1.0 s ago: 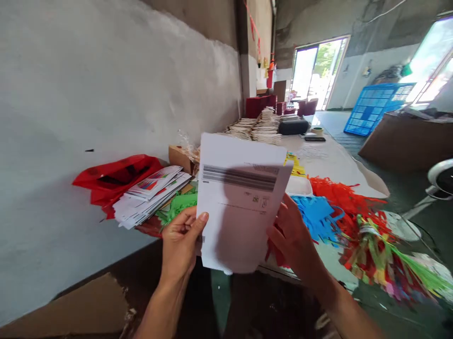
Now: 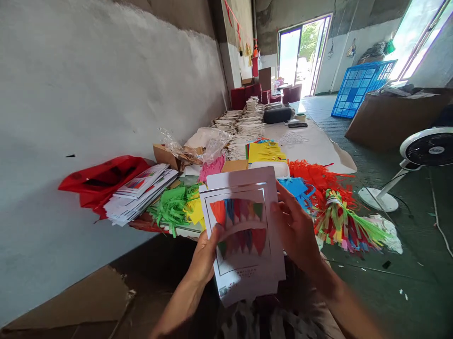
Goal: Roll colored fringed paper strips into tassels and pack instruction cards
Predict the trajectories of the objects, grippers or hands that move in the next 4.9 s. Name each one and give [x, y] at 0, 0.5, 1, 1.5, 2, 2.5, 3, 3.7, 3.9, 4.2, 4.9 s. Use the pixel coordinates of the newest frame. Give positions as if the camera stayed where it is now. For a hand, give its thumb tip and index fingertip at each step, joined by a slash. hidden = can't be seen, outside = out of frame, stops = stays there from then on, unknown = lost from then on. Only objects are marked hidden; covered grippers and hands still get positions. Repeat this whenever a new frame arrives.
white printed packaging card: [244, 235] [246, 242] [242, 245] [245, 258] [247, 261] [246, 266] [245, 249] [244, 256] [242, 252] [243, 252] [246, 259]
left hand: [215, 225]/[227, 223] [216, 217]/[235, 217] [226, 219]/[226, 214] [235, 225]/[236, 219] [237, 231]/[236, 229] [236, 241]/[236, 240] [228, 246]/[237, 247] [233, 242]/[232, 247] [236, 235]/[232, 238] [237, 241]/[243, 222] [248, 241]/[251, 229]
right hand: [274, 204]/[274, 182] [270, 214]/[267, 196] [260, 219]/[258, 213] [262, 223]/[258, 217] [272, 232]/[257, 223] [267, 244]/[257, 242] [261, 243]/[259, 247] [265, 238]/[264, 248] [260, 243]/[255, 231] [261, 239]/[255, 227] [265, 239]/[255, 227]

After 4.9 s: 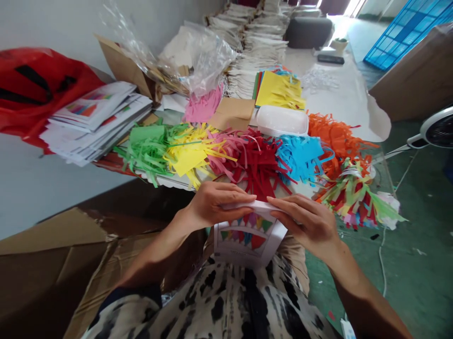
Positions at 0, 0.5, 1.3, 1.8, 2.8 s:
white printed packaging card: [248, 235] [253, 230] [251, 232] [254, 229] [258, 220]
left hand: [251, 213]/[259, 200] [241, 208]/[255, 198] [247, 201]/[247, 198] [242, 197]/[242, 197] [249, 176]/[250, 161]
right hand: [274, 213]/[264, 200] [282, 209]/[273, 200] [278, 209]/[271, 206] [285, 205]/[280, 211] [286, 193]/[287, 191]

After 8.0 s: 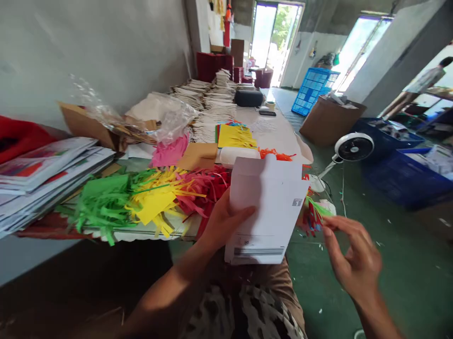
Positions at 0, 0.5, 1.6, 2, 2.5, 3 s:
white printed packaging card: [263, 209] [267, 208] [270, 230] [266, 229] [261, 233] [259, 232]
left hand: [256, 208]/[246, 191] [265, 210]/[259, 191] [267, 227]/[257, 231] [266, 225]/[259, 228] [263, 223]/[259, 221] [260, 218]/[255, 214]
right hand: [320, 234]/[320, 222] [290, 205]/[292, 206] [285, 213]/[283, 216] [284, 214]/[282, 213] [275, 206]/[275, 200] [279, 199]/[277, 196]

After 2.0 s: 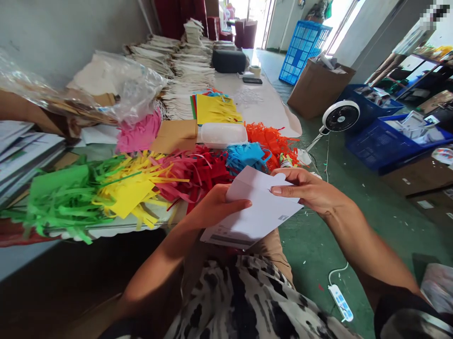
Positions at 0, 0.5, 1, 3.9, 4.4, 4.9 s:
white printed packaging card: [253, 209] [249, 213] [247, 213] [308, 231] [276, 211] [237, 209]
left hand: [253, 205]/[247, 208] [250, 203]/[247, 201] [247, 199]/[243, 194] [332, 268]/[335, 238] [289, 260]/[270, 197] [219, 186]/[210, 174]
right hand: [272, 192]/[270, 191] [263, 185]/[262, 178] [266, 177]/[264, 174] unknown

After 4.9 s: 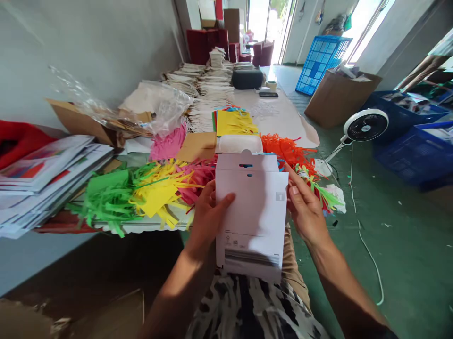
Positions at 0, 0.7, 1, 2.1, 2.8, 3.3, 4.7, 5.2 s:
white printed packaging card: [251, 217] [260, 221] [258, 239] [249, 222] [249, 233] [259, 229] [202, 209] [213, 207]
left hand: [235, 193]/[227, 182] [255, 210]/[250, 190] [257, 215]/[254, 199] [219, 199]/[230, 202] [221, 199]/[232, 205] [241, 196]/[237, 212] unknown
right hand: [290, 191]/[288, 167] [260, 203]/[259, 204] [255, 204]/[256, 205] [265, 218]/[257, 213] [281, 220]/[281, 186] [289, 240]/[288, 236] [223, 247]/[219, 217] [238, 231]/[238, 200]

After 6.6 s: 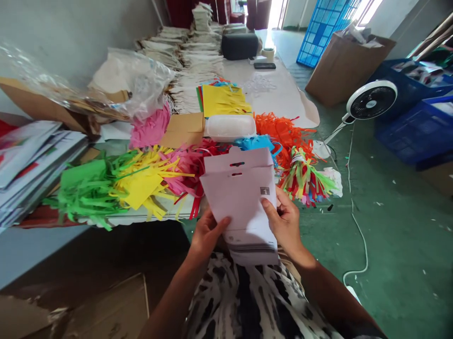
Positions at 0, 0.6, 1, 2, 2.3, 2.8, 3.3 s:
white printed packaging card: [242, 207] [236, 211] [241, 217] [244, 225] [240, 230] [239, 247] [242, 252]
left hand: [230, 219]/[225, 206] [221, 219]/[224, 222] [216, 216]/[204, 200] [215, 214]/[207, 222] [212, 212]/[207, 204] [215, 212]/[217, 208] [211, 220]/[213, 228]
right hand: [263, 201]/[263, 186] [260, 204]/[256, 199] [264, 200]/[260, 192] [273, 203]/[276, 206] [268, 204]/[272, 194] [263, 209]/[258, 193] [270, 214]/[260, 219]

